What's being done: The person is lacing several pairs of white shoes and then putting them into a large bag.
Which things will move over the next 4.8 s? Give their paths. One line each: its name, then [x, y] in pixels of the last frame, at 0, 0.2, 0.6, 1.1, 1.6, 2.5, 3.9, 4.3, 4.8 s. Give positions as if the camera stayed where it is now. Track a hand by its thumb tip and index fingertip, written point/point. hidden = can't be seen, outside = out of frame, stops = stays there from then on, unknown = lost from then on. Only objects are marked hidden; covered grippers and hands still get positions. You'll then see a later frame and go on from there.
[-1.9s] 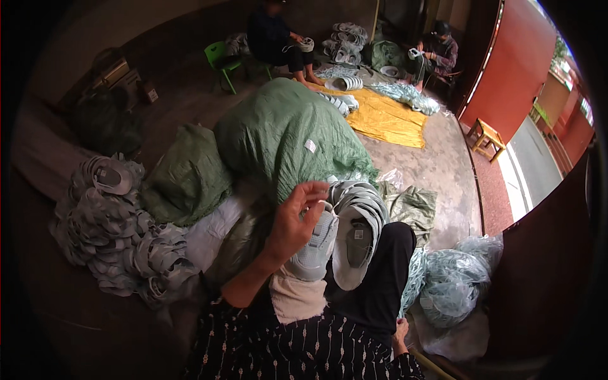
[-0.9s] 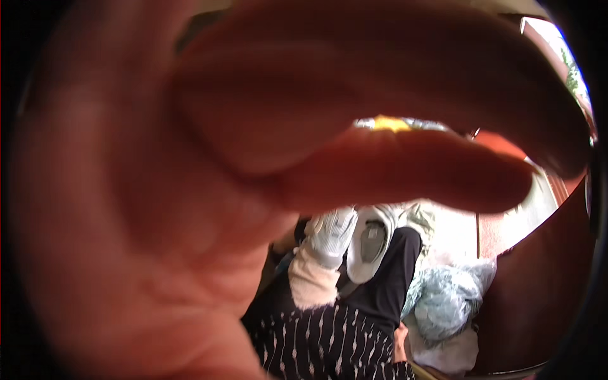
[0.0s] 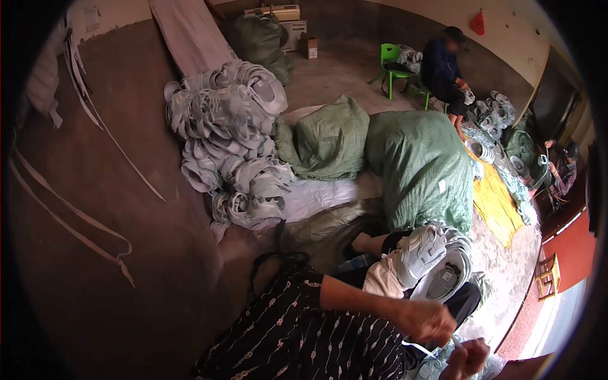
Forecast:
pale grey flat shoelace: [423, 350] [457, 291] [413, 275] [363, 307] [371, 312] [381, 322] [381, 325] stops
left hand: [445, 342]/[441, 340] [430, 193]/[429, 200] [325, 155]/[333, 156] [254, 131]/[260, 129] [293, 155]/[295, 154] [412, 262]/[420, 259] [416, 259]/[416, 255] [416, 262]/[418, 257] [419, 264]/[419, 258]
right hand: [460, 345]/[462, 342] [454, 345]/[454, 336] [472, 378]/[474, 373] outside outside [420, 277]/[422, 278] [420, 269]/[420, 271] [421, 269]/[419, 271] [422, 269]/[424, 271]

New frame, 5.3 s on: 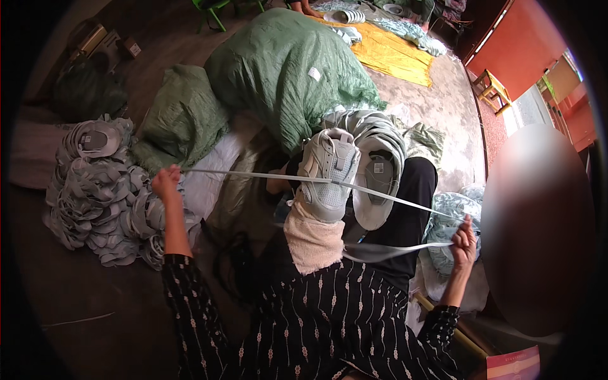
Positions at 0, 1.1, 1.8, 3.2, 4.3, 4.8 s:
pale grey flat shoelace: [366, 191] [334, 185] [339, 186] [333, 184] [345, 188] [353, 197]
left hand: [167, 167]/[167, 163] [57, 217]/[57, 213] [325, 177]/[323, 174] [318, 181]/[319, 180] [328, 183]/[327, 181] [334, 185]/[334, 184]
right hand: [468, 223]/[466, 215] [485, 255]/[486, 246] [353, 190]/[352, 192] [347, 190]/[347, 189] [348, 198]/[355, 187] [352, 186]/[352, 187]

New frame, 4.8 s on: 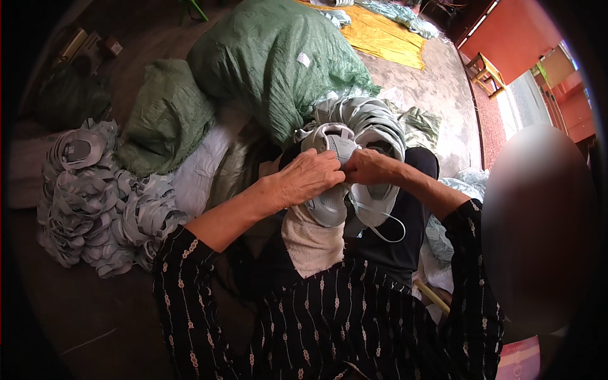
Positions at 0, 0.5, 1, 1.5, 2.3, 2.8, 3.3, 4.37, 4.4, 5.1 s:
pale grey flat shoelace: [350, 193] [345, 180] [343, 175] [334, 178] [352, 167] [354, 180] [352, 170] [342, 184] [341, 184] [366, 172]
pale grey mesh shoe upper: [328, 173] [325, 174] [315, 173] [316, 173] [327, 168] [323, 170] [319, 167] [324, 173] [326, 173] [322, 169]
left hand: [329, 182]/[329, 181] [323, 182]/[322, 181] [318, 175]/[313, 171] [336, 158]/[332, 161] [337, 193]/[342, 156] [336, 187]/[336, 185] [354, 194]/[351, 193] [338, 197]/[344, 161] [336, 198]/[335, 155] [328, 199]/[319, 145]
right hand: [347, 180]/[347, 181] [475, 136]/[470, 128] [446, 152]/[439, 144] [345, 166]/[335, 165] [527, 154]/[523, 150] [362, 173]/[360, 178] [357, 148]/[350, 153] [355, 152]/[348, 159] [356, 152]/[349, 158] [509, 107]/[489, 100]

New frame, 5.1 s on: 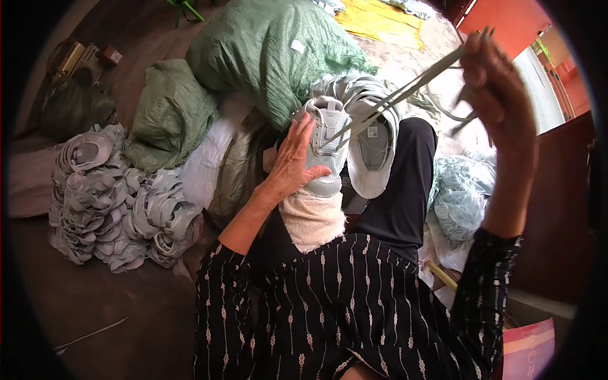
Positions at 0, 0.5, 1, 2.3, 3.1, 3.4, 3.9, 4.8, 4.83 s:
pale grey flat shoelace: [347, 130] [364, 96] [308, 125] [301, 135] [331, 153] [327, 151] [320, 147] [342, 160] [341, 161]
left hand: [327, 173]/[313, 121] [340, 148]/[350, 121] [262, 76]/[272, 68] [90, 61]/[95, 55] [316, 152]/[310, 143] [306, 121]/[304, 119] [197, 131]/[200, 130] [331, 165]/[334, 153] [333, 164]/[335, 152]

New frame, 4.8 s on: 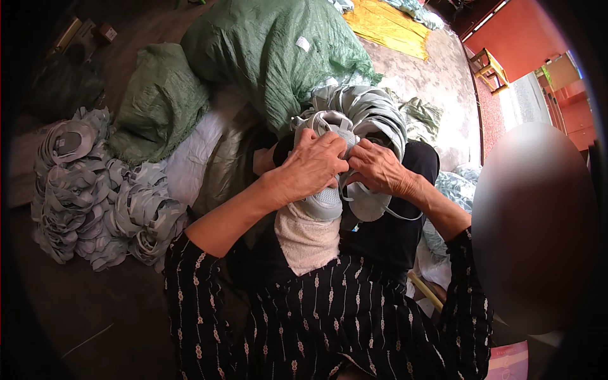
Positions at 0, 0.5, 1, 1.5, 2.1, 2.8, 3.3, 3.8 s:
pale grey flat shoelace: [342, 180] [348, 184] [351, 161] [345, 158] [353, 163] [336, 168] [319, 163] [316, 154]
left hand: [333, 183]/[338, 172] [334, 172]/[340, 172] [340, 173]/[344, 173] [333, 180]/[349, 150] [329, 170]/[343, 146] [305, 162]/[302, 154] [195, 122]/[198, 122] [284, 154]/[285, 141]
right hand: [352, 181]/[354, 167] [343, 171]/[347, 169] [521, 137]/[518, 134] [492, 168]/[486, 168] [390, 132]/[381, 129] [421, 198]/[422, 185] [339, 150]/[338, 148] [337, 145]/[336, 147]

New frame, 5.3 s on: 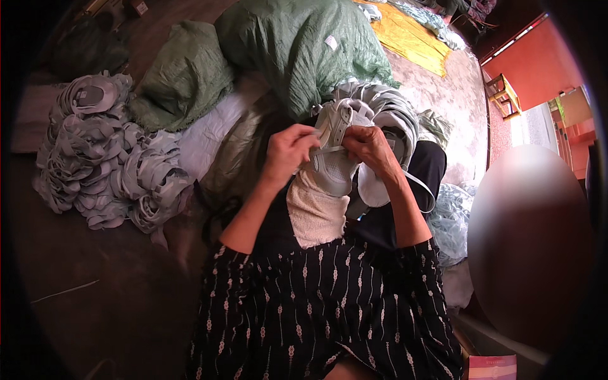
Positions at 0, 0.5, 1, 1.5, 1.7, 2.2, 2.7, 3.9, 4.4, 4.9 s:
pale grey flat shoelace: [333, 149] [338, 150] [343, 147] [346, 151] [359, 148] [369, 149] [370, 149] [363, 148] [360, 145] [404, 178]
left hand: [312, 137]/[314, 133] [331, 144]/[329, 141] [333, 142]/[330, 143] [336, 149]/[356, 128] [333, 156]/[352, 131] [340, 144]/[350, 132] [337, 143]/[338, 141] [337, 151]/[335, 143] [334, 124]/[327, 122] [397, 163]/[401, 143]
right hand: [347, 141]/[343, 146] [348, 145]/[345, 148] [344, 147]/[342, 145] [354, 145]/[351, 141] [474, 132]/[473, 123] [558, 177]/[555, 168] [546, 162]/[545, 151] [531, 167]/[531, 155] [563, 179]/[563, 167] unknown

